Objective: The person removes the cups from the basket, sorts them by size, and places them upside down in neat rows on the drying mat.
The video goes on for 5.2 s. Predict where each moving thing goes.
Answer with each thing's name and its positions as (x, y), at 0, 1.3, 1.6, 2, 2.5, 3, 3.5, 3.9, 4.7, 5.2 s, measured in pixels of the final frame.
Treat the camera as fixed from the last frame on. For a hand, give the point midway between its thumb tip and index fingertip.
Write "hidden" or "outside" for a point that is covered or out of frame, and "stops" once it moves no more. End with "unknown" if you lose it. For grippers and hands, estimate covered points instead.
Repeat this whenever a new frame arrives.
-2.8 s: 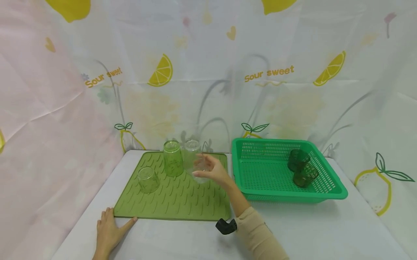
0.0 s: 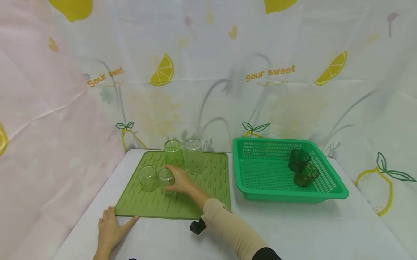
amber glass: (306, 175) (306, 175) (306, 175) (306, 175) (306, 175) (306, 175) (305, 175) (305, 174) (306, 168) (303, 164)
left hand: (120, 214) (120, 214) (119, 212) (136, 188) (150, 181) (126, 208) (124, 209) stops
right hand: (160, 177) (163, 182) (164, 182) (171, 180) (215, 166) (291, 166) (308, 176) (307, 171) (306, 163) (302, 159)

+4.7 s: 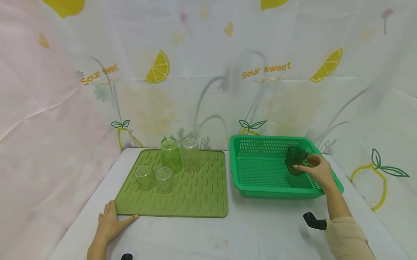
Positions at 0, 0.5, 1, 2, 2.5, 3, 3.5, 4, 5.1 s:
amber glass: (302, 165) (299, 161) (293, 157) (269, 155) (252, 157) (238, 159) (231, 161) (228, 162) (227, 161)
left hand: (121, 210) (121, 210) (121, 210) (122, 209) (132, 193) (170, 177) (205, 160) (227, 159) (220, 157)
right hand: (302, 160) (299, 156) (290, 152) (266, 151) (248, 154) (233, 156) (225, 158) (223, 158) (226, 168)

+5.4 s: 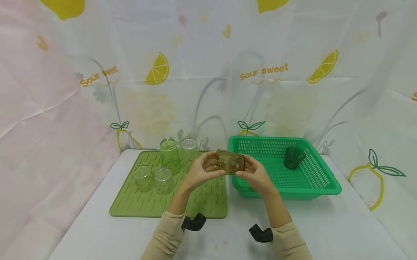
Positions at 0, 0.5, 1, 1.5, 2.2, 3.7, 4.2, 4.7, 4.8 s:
amber glass: (229, 162) (229, 167) (220, 170) (205, 170) (188, 176) (181, 184) stops
left hand: (218, 161) (221, 171) (219, 175) (181, 191) (120, 216) stops
right hand: (232, 165) (232, 161) (219, 164) (201, 165) (181, 171) (161, 176) (159, 175) (158, 178) (158, 178)

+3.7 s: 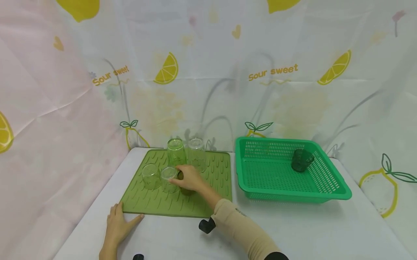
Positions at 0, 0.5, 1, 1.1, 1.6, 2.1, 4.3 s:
right hand: (168, 174) (166, 173) (164, 176) (165, 176) (177, 170) (214, 162) (297, 149)

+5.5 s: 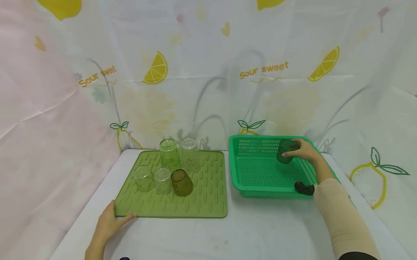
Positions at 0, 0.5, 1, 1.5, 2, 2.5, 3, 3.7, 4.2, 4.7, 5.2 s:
smoky gray glass: (287, 151) (281, 152) (277, 156) (269, 163) (258, 169) (245, 174) (236, 177) (236, 174) (237, 175) (242, 175) (233, 173)
left hand: (120, 208) (126, 189) (151, 174) (186, 168) (214, 167) (235, 171) (235, 172) (237, 169) (234, 169) (229, 178) (217, 182)
right hand: (285, 147) (279, 147) (276, 153) (268, 159) (254, 166) (241, 171) (235, 172) (230, 182) (237, 183) (246, 172) (238, 167)

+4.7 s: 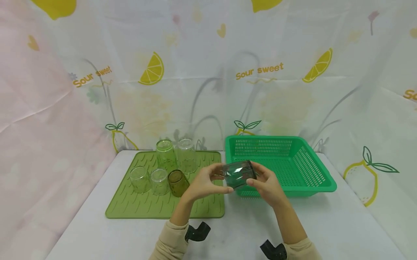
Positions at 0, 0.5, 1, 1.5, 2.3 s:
smoky gray glass: (239, 174) (230, 173) (217, 170) (206, 172) (199, 183)
left hand: (226, 177) (214, 182) (165, 199) (119, 211) (115, 213)
right hand: (243, 172) (235, 167) (218, 165) (204, 166) (195, 177)

